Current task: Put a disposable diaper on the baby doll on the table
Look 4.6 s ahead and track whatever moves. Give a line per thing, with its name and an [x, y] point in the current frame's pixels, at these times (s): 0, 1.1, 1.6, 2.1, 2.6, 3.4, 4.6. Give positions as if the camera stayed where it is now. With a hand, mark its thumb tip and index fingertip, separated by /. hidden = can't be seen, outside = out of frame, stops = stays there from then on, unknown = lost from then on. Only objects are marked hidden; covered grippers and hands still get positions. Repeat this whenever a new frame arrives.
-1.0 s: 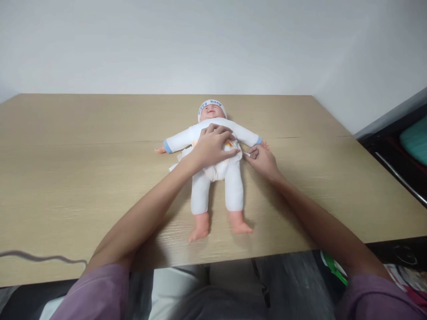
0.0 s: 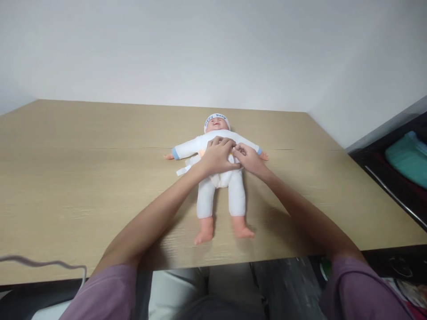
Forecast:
left hand: [239, 165]/[237, 150] [191, 169]/[186, 166] [189, 169]/[180, 171] [206, 152]/[200, 161] [205, 153]/[201, 151] [215, 193]/[213, 195] [219, 185]/[208, 189]
right hand: [232, 152]/[236, 155] [238, 163]/[229, 154] [200, 164]/[202, 159] [203, 163]/[199, 142] [210, 153]/[202, 143] [228, 194]/[228, 196] [228, 189]/[227, 184]

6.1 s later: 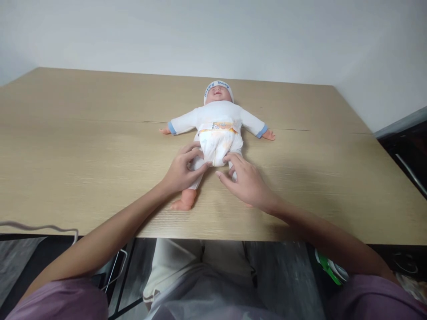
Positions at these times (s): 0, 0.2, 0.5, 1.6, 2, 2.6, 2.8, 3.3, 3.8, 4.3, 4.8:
baby doll in white outfit: [218, 129] [218, 129] [218, 129] [218, 129] [218, 129] [218, 129] [218, 129] [218, 129] [219, 132] [223, 154] outside
white disposable diaper with orange print: [218, 143] [218, 143] [218, 144] [218, 147] [218, 147] [218, 147] [218, 147] [222, 147] [223, 149] [229, 170] outside
right hand: [220, 173]/[222, 165] [219, 173]/[222, 166] [219, 173]/[222, 167] [223, 163]/[233, 156] [227, 161]/[234, 160] [226, 161]/[229, 163] [231, 160]/[234, 160] [250, 142]/[254, 128] [243, 122]/[243, 111] [248, 149]/[252, 142] [242, 307]/[231, 271]

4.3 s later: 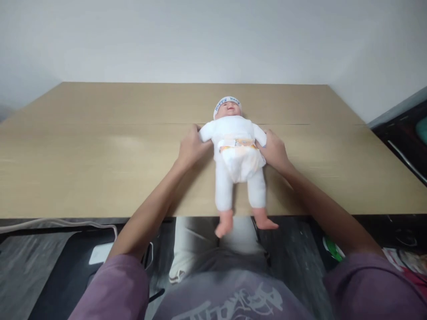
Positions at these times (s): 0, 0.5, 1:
baby doll in white outfit: [236, 146] outside outside
white disposable diaper with orange print: [240, 161] outside [264, 302]
left hand: [212, 141]/[203, 134] outside outside/[199, 302]
right hand: [256, 142]/[258, 136] [265, 262]/[253, 237] [259, 284]/[258, 277]

